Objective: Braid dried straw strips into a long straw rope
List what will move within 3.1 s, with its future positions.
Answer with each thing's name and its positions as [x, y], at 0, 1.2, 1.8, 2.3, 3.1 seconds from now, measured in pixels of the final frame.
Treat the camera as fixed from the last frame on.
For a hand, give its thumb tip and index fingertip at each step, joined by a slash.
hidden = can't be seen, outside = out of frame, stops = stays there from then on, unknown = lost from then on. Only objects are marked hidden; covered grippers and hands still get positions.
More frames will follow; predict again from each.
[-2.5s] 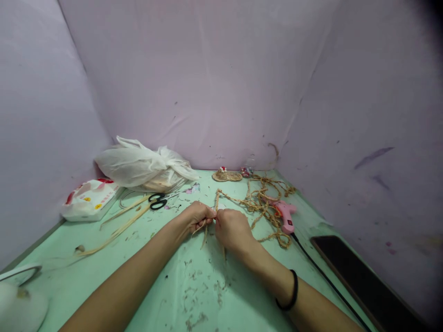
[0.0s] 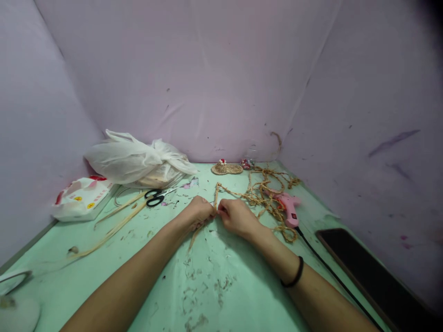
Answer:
right hand: [222, 213]/[220, 215] [218, 211]/[220, 218] [220, 216]/[220, 219] [220, 217]/[220, 215] [230, 217]/[230, 221]

